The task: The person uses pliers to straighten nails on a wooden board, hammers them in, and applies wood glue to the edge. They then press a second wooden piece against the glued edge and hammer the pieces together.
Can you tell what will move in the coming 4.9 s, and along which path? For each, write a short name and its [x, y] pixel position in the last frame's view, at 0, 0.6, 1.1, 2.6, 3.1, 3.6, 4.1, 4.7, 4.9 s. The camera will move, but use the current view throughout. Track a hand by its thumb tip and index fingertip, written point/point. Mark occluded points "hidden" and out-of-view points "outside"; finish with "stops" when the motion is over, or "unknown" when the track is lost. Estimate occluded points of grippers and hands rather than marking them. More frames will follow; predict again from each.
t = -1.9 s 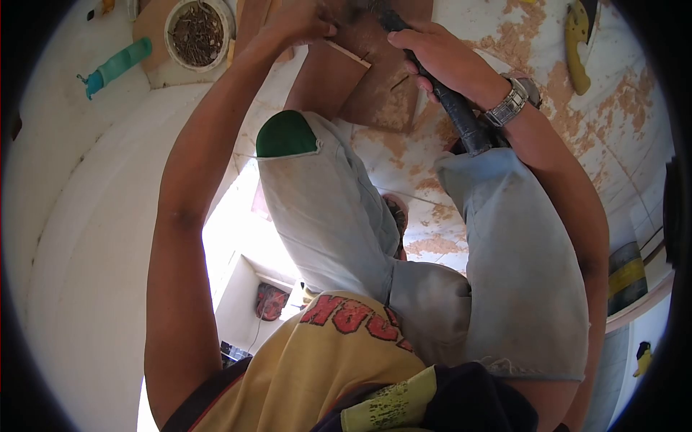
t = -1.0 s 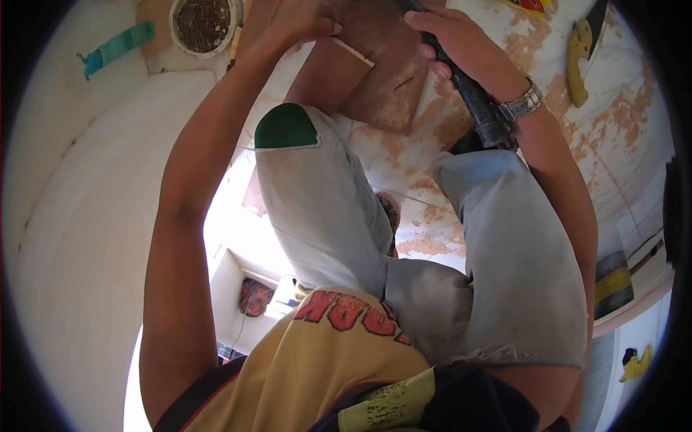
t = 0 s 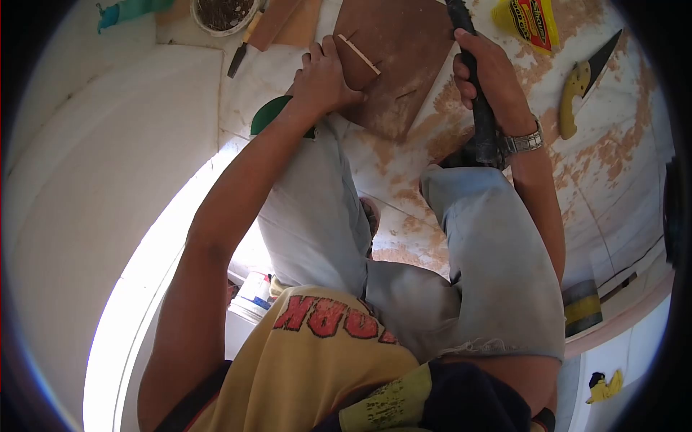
black-handled claw hammer: [471, 70] [431, 76] [421, 70] [427, 77] [483, 96] [445, 109] [455, 108] [464, 112] [468, 110]
small dark nail: [405, 94] [405, 94] [405, 94] [405, 94] [405, 94] [405, 94] [405, 94] [364, 36] [345, 14]
left hand: [363, 96]/[326, 41] [359, 96]/[325, 35] [356, 97]/[323, 35] [351, 97]/[322, 41] [376, 87]/[322, 25] [370, 94]/[325, 31] [367, 83]/[332, 29] [386, 69]/[380, 58] [349, 14]/[350, 5]
right hand: [454, 33]/[453, 49] [404, 50]/[415, 66] [398, 52]/[404, 68] [398, 55]/[404, 70] [476, 81]/[468, 91] [439, 100]/[437, 112] [445, 95]/[445, 110] [459, 93]/[448, 106] [463, 94]/[453, 107]

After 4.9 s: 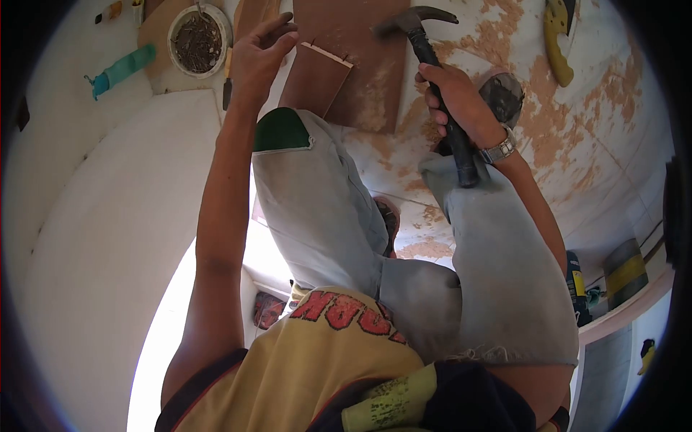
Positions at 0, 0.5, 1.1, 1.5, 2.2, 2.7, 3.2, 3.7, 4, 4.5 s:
black-handled claw hammer: [437, 82] [421, 72] [438, 69] [432, 68] [417, 77] [431, 73] [441, 61] [429, 57] [405, 58] [436, 46]
small dark nail: [294, 29] [332, 43] [333, 44] [334, 44] [334, 45] [335, 45] [327, 50] stops
left hand: [292, 29]/[294, 19] [327, 39]/[325, 32] [329, 39]/[325, 32] [329, 39]/[325, 32] [327, 38]/[324, 31] [327, 40]/[324, 35] [320, 53]/[299, 31] [348, 88]/[286, 47] [342, 92]/[292, 55] [342, 93]/[294, 57]
right hand: [424, 67]/[422, 84] [399, 55]/[419, 77] [407, 28]/[418, 50] [400, 31]/[413, 55] [384, 44]/[402, 67] [392, 34]/[406, 55] [414, 9]/[412, 27] [398, 24]/[400, 43] [385, 33]/[387, 52] [405, 4]/[401, 23]

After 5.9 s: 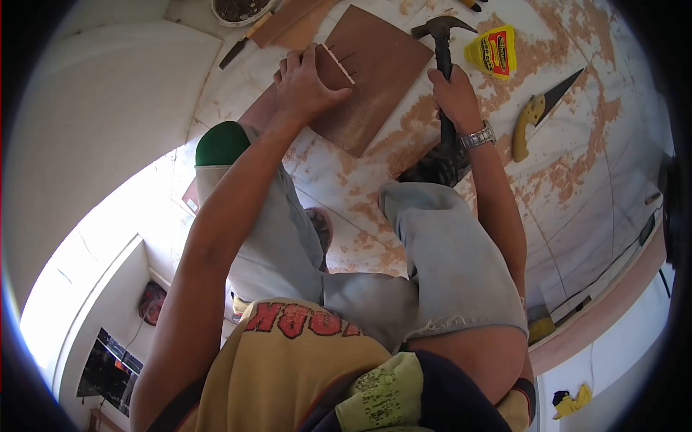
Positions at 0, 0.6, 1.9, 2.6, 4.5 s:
black-handled claw hammer: [444, 76] [449, 104] [446, 108] [448, 112] [460, 112]
long plywood board with nails in its end: [297, 95] [338, 107] [313, 114] [331, 101] [331, 101]
small dark nail: [347, 57] [347, 57] hidden hidden [388, 62]
left hand: [344, 90]/[311, 44] [356, 59]/[343, 46] [345, 55]/[343, 45] outside [397, 51]/[390, 50]
right hand: [431, 71]/[439, 82] [440, 95]/[439, 105] [439, 103]/[440, 118] [441, 106]/[435, 115] [514, 64]/[520, 71]

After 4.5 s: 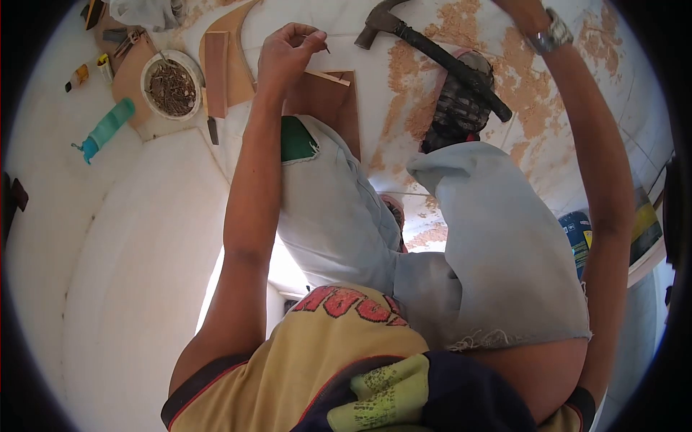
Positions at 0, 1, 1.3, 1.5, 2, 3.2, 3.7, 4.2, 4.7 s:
black-handled claw hammer: [432, 52] [436, 76] [436, 76] [439, 74] [418, 74] [409, 68] [418, 61] [403, 62] [428, 50]
small dark nail: [327, 49] [325, 69] [319, 69] [320, 70] [319, 70] [312, 72] [307, 75] stops
left hand: [322, 34]/[318, 34] [323, 54]/[322, 55] [322, 54]/[319, 57] [322, 55]/[319, 56] [328, 63]/[322, 62] [325, 68]/[319, 66] [322, 70]/[320, 64] [300, 89]/[296, 65] [298, 90]/[292, 63]
right hand: outside [403, 55]/[416, 69] [397, 46]/[408, 62] [397, 39]/[409, 55] [378, 43]/[392, 59] [379, 43]/[381, 60] [389, 30]/[386, 49] [377, 36]/[382, 52] [393, 15]/[400, 33]

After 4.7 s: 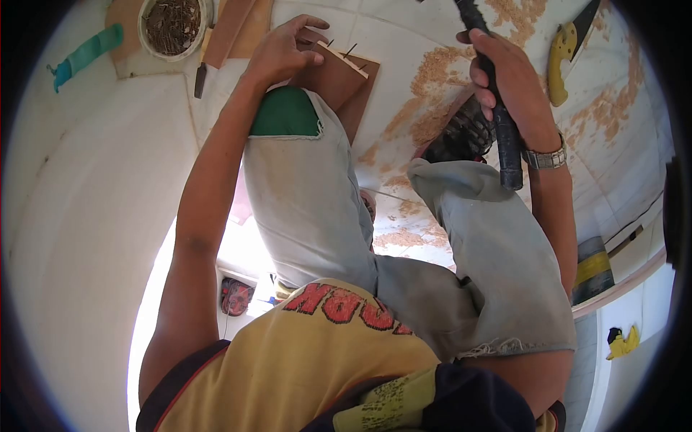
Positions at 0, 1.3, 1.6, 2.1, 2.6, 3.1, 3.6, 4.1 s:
black-handled claw hammer: [489, 76] [437, 83] [452, 80] [420, 94] [470, 81] [520, 76] [439, 91] [443, 90]
long plywood board with nails in its end: [331, 78] [329, 76] [329, 78] [324, 82] [342, 71] [344, 71] [338, 74] [335, 77]
left hand: [318, 60]/[321, 31] [321, 59]/[319, 40] [318, 59]/[317, 39] [317, 61]/[315, 43] [340, 53]/[334, 38] [338, 52]/[332, 43] [334, 55]/[331, 43] [328, 58]/[325, 46]
right hand: [474, 31]/[465, 47] [429, 62]/[416, 78] [444, 53]/[429, 67] [414, 68]/[408, 87] [465, 50]/[449, 61] [511, 45]/[486, 49] [430, 73]/[418, 93] [438, 71]/[426, 91]

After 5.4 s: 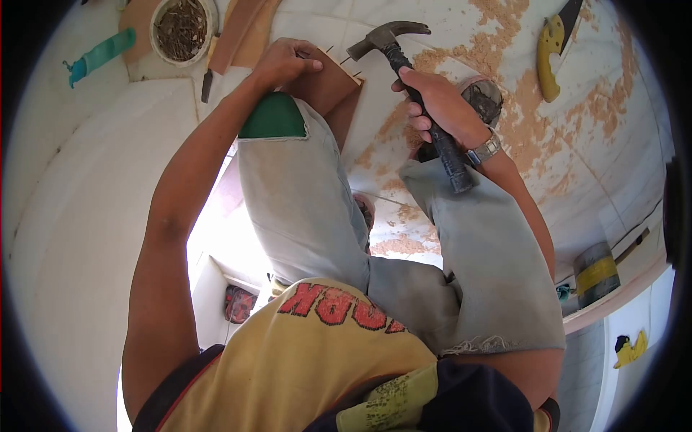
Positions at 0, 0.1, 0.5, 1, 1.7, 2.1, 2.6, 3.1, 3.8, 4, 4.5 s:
black-handled claw hammer: [413, 91] [448, 81] [431, 90] [417, 18] [432, 171] stops
long plywood board with nails in its end: [324, 84] [326, 84] [323, 85] [301, 103] [264, 155] [254, 167] [271, 172] [301, 164] [295, 187] [284, 204] [253, 260]
yellow wood glue pouch: hidden hidden hidden hidden hidden hidden [371, 57] [359, 108] [357, 126] [333, 156] [238, 316]
small dark nail: [345, 60] [345, 60] [345, 60] [329, 66] [292, 128] [275, 176] [229, 170] [250, 177] [287, 189] [262, 239] [227, 374]
left hand: [318, 64]/[315, 54] [318, 65]/[315, 54] [316, 67]/[314, 56] [314, 67]/[318, 48] [308, 147]/[269, 107] [281, 160]/[243, 121] [286, 177]/[231, 155] [320, 145]/[270, 113] [289, 160]/[292, 139] [265, 177]/[279, 165] [205, 243]/[238, 220]
right hand: [404, 71]/[398, 93] [445, 54]/[428, 71] [425, 67]/[420, 89] [449, 50]/[446, 14] unknown

